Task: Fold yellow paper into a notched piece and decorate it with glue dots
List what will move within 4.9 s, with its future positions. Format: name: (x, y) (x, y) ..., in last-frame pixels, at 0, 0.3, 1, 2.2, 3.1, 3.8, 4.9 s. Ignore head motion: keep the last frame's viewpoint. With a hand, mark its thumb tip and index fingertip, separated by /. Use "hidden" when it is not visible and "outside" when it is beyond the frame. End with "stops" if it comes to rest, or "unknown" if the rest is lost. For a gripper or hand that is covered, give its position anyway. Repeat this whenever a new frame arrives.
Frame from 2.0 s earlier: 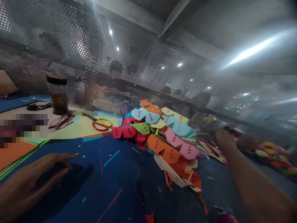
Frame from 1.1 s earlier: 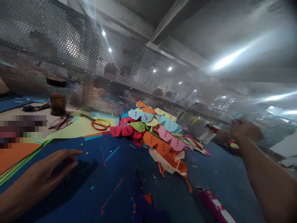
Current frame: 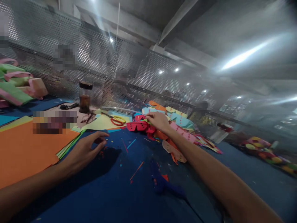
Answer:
translucent hot glue stick: (125, 110) (117, 110) (100, 146) (112, 137) (127, 146) (125, 143) (124, 147)
blue hot glue gun: (160, 180) (160, 180) (160, 180) (155, 140) (135, 117) (127, 119) (121, 120)
left hand: (107, 141)/(109, 137) (106, 141)/(108, 134) (103, 148)/(111, 146) (113, 140)/(119, 134) (143, 140)/(138, 139) (138, 136)/(135, 137) (131, 140)/(130, 142)
right hand: (147, 117)/(145, 117) (145, 121)/(141, 121) (140, 151)/(134, 150) (154, 147)/(152, 146) (139, 128)/(142, 124) (132, 135)/(137, 130) (142, 134)/(140, 130)

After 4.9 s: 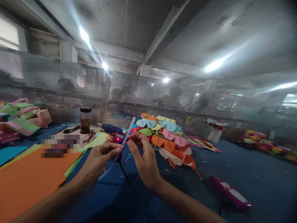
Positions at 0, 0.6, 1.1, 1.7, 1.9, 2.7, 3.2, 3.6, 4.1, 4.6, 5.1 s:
translucent hot glue stick: (118, 154) (152, 135) (173, 149) (172, 152) (171, 151) (168, 155) (170, 160) (173, 161) (175, 161) (172, 158) (172, 157)
blue hot glue gun: (115, 133) (111, 135) (113, 136) (115, 138) (114, 138) (113, 137) (113, 137) (113, 138) stops
left hand: (123, 147)/(123, 150) (119, 149)/(117, 148) (118, 152)/(114, 153) (119, 152)/(115, 155) (120, 152)/(115, 155) (119, 151)/(116, 155) (120, 152)/(117, 157) (119, 153)/(117, 158) (121, 154)/(117, 159) stops
right hand: (130, 141)/(129, 139) (171, 110)/(165, 112) (140, 140)/(137, 139) (138, 142)/(136, 141) (138, 142)/(135, 141) (137, 142)/(139, 143) (136, 143)/(137, 145) (136, 144)/(137, 147) (136, 145)/(136, 149) (135, 145)/(136, 143) (134, 144)/(137, 147)

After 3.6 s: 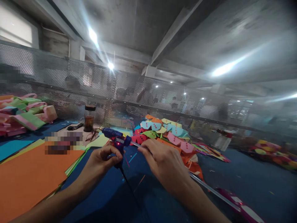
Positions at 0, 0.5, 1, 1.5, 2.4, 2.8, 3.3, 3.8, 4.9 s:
translucent hot glue stick: (182, 170) (185, 170) (180, 166) (180, 166) (175, 166) (170, 163) (167, 161) (166, 162) (158, 169)
right hand: (141, 148)/(142, 151) (141, 148)/(141, 153) (140, 148)/(140, 147) (139, 148)/(141, 151) (138, 148)/(139, 150) (139, 148)/(140, 149) (139, 148)/(139, 150) (139, 148)/(137, 149) (118, 175)/(117, 171)

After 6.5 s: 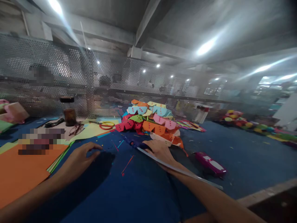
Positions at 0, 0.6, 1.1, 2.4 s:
translucent hot glue stick: (179, 171) (179, 152) (178, 159) (182, 163)
left hand: (100, 150)/(102, 149) (98, 150)/(100, 150) (96, 149)/(98, 150) (90, 135)/(89, 138)
right hand: (144, 149)/(142, 144) (142, 146)/(140, 153) (142, 147)/(141, 159) (141, 147)/(147, 160)

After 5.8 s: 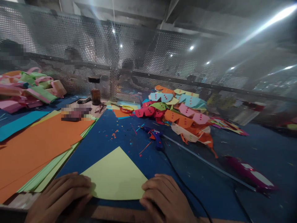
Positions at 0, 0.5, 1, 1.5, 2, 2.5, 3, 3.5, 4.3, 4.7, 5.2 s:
pale yellow paper triangle: (118, 175) (117, 175) (117, 170) (118, 163) stops
right hand: (145, 195)/(145, 199) (146, 195)/(144, 200) (137, 194)/(135, 196) (136, 181)/(135, 183) (135, 180)/(134, 181) (132, 180)/(133, 181) (127, 179)/(129, 179) (124, 178)/(126, 179) (121, 178)/(123, 180) (126, 178)/(126, 181) (129, 179)/(131, 182)

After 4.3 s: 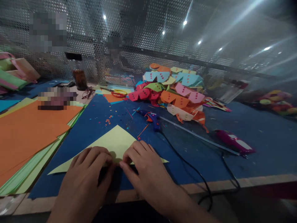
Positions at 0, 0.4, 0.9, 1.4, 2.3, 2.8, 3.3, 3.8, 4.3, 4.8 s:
left hand: (114, 164)/(113, 164) (113, 164)/(110, 164) (113, 165)/(109, 165) (114, 166)/(110, 164) (114, 168)/(109, 163) (110, 167)/(106, 162) (101, 167)/(97, 163) (93, 166)/(90, 164) (87, 166)/(84, 164) (82, 166)/(76, 165)
right hand: (122, 162)/(124, 163) (127, 161)/(128, 164) (131, 162)/(133, 164) (137, 161)/(139, 164) (150, 160)/(152, 162) (154, 159)/(155, 163) (155, 158)/(156, 162) stops

